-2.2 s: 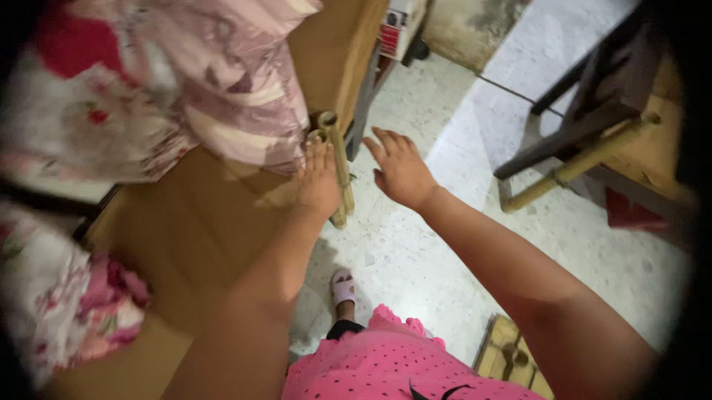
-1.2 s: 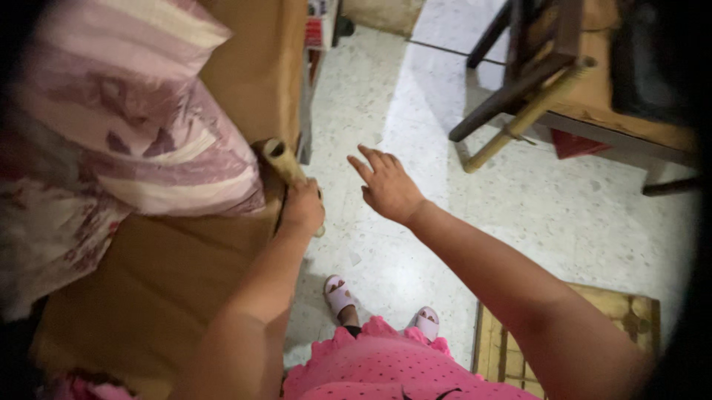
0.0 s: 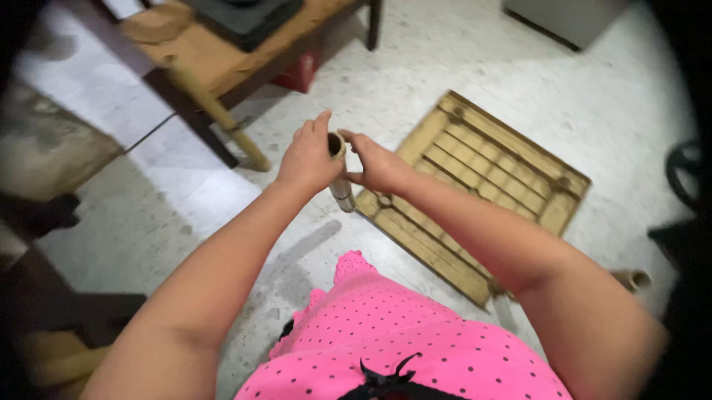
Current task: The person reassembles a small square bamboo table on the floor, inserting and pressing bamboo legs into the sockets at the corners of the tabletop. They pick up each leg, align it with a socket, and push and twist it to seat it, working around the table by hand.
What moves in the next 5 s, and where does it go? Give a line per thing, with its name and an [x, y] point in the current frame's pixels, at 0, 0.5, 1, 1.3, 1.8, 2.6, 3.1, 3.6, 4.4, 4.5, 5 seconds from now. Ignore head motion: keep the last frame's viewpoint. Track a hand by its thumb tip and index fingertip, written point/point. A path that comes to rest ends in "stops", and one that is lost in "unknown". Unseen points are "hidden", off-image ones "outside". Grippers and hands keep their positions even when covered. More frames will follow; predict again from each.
bamboo-style table leg with wire tie: [339, 183] [410, 176] [410, 171] [412, 165] [419, 165] [414, 169] [416, 167] [415, 168] [402, 170] stops
left hand: [338, 161]/[326, 113] [421, 163]/[426, 117] [416, 166]/[425, 146] [419, 161]/[429, 140] [423, 161]/[436, 142] [419, 166]/[431, 146] [422, 165]/[434, 145] [421, 167]/[433, 146] [399, 171]/[413, 144] [402, 170]/[412, 145] [398, 173]/[411, 152]
right hand: [342, 178]/[340, 133] [417, 164]/[427, 135] [413, 167]/[430, 145] [417, 160]/[433, 141] [420, 162]/[438, 144] [416, 166]/[434, 149] [418, 166]/[436, 149] [417, 169]/[435, 153] [408, 169]/[414, 148] [404, 169]/[414, 150] [412, 171]/[418, 153]

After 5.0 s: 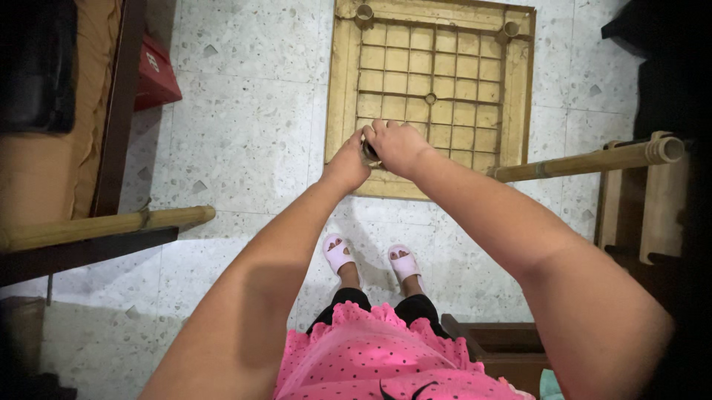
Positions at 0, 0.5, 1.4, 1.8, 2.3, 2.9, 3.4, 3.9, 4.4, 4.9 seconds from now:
bamboo-style table leg with wire tie: [364, 158] [364, 160] [359, 161] [358, 164] stops
left hand: [363, 166]/[360, 129] [367, 168]/[359, 130] [365, 175]/[348, 129] [365, 171]/[345, 130] [365, 170]/[336, 124] [365, 170]/[345, 127] [365, 170]/[345, 135] [366, 164]/[349, 143] [360, 160]/[348, 135] [358, 174]/[342, 138]
right hand: [379, 157]/[374, 133] [374, 162]/[376, 141] [372, 164]/[361, 137] [361, 151]/[361, 134] [369, 159]/[349, 133] [359, 163]/[358, 141] [364, 163]/[352, 139] [357, 164]/[352, 143] [347, 156]/[354, 135] [366, 163]/[346, 129]

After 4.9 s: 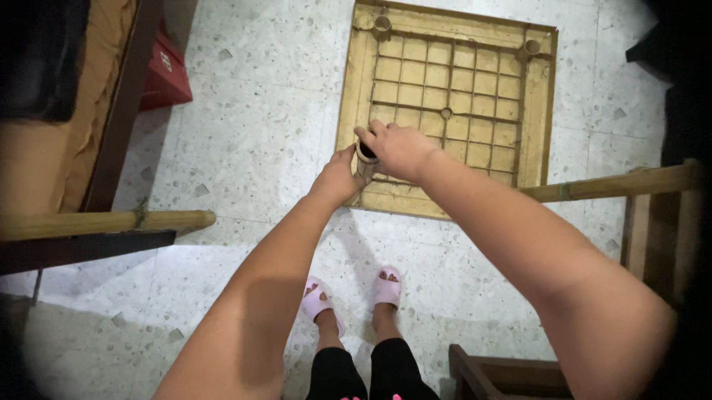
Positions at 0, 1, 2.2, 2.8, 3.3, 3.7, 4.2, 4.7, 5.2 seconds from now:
left hand: [368, 181]/[353, 142] [380, 170]/[363, 142] [382, 170]/[366, 145] [375, 164]/[368, 146] [383, 162]/[370, 134] [388, 153]/[371, 134] [388, 157]/[382, 134] [394, 152]/[372, 127] [388, 155]/[380, 132]
right hand: [378, 168]/[358, 129] [360, 161]/[368, 141] [357, 162]/[371, 144] [353, 155]/[370, 139] [364, 159]/[367, 125] [366, 161]/[366, 129] [362, 147]/[380, 127] [363, 153]/[371, 118] [362, 146]/[382, 128]

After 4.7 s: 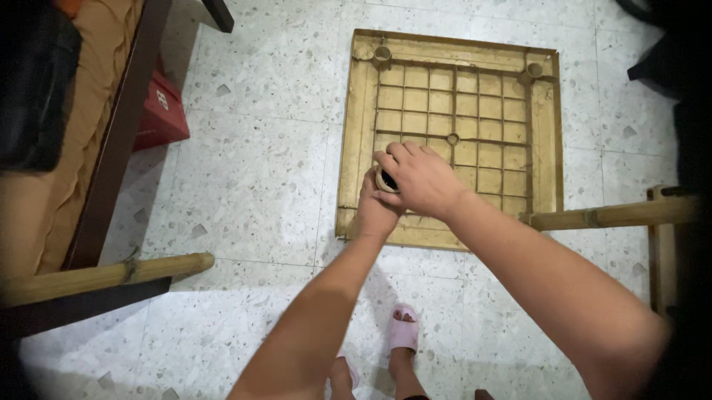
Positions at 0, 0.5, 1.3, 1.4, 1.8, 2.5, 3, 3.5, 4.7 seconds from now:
left hand: [407, 189]/[381, 163] [400, 192]/[390, 168] [405, 178]/[389, 165] [400, 180]/[387, 170] [398, 185]/[388, 166] [403, 169]/[401, 159] [401, 184]/[398, 174] [414, 184]/[394, 158] [412, 186]/[413, 159]
right hand: [377, 195]/[383, 158] [373, 187]/[394, 167] [375, 194]/[378, 172] [374, 193]/[382, 175] [370, 183]/[381, 171] [375, 185]/[363, 164] [376, 176]/[378, 161] [379, 184]/[374, 150] [383, 167]/[382, 148]

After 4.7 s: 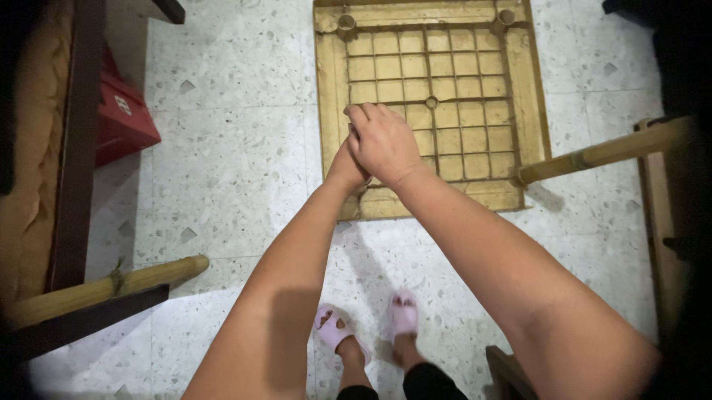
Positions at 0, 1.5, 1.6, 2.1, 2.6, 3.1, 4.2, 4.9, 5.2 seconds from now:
bamboo-style table leg with wire tie: [358, 166] [368, 168] [368, 168] [366, 165] [370, 166] [370, 166] [373, 164] [368, 164] [371, 169]
left hand: [389, 148]/[385, 120] [397, 136]/[367, 119] [397, 136]/[367, 119] [392, 128]/[364, 106] [396, 137]/[366, 109] [392, 134]/[363, 113] [398, 138]/[362, 119] [390, 144]/[367, 110] [400, 139]/[356, 112]

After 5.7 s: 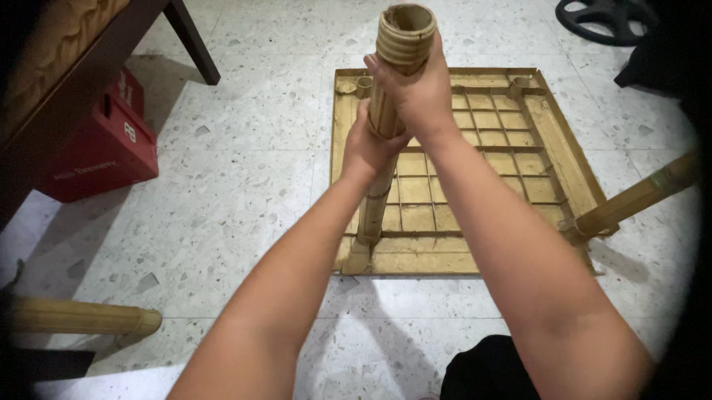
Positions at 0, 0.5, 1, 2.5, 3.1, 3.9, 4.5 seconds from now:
left hand: [416, 131]/[382, 102] [405, 136]/[368, 102] [412, 126]/[370, 102] [408, 136]/[379, 99] [404, 128]/[351, 99] [405, 137]/[361, 98] [399, 133]/[362, 109]
right hand: [365, 60]/[396, 26] [351, 69]/[395, 25] [359, 64]/[391, 26] [341, 49]/[388, 16] [350, 59]/[369, 15] [338, 52]/[379, 10] [340, 59]/[358, 39]

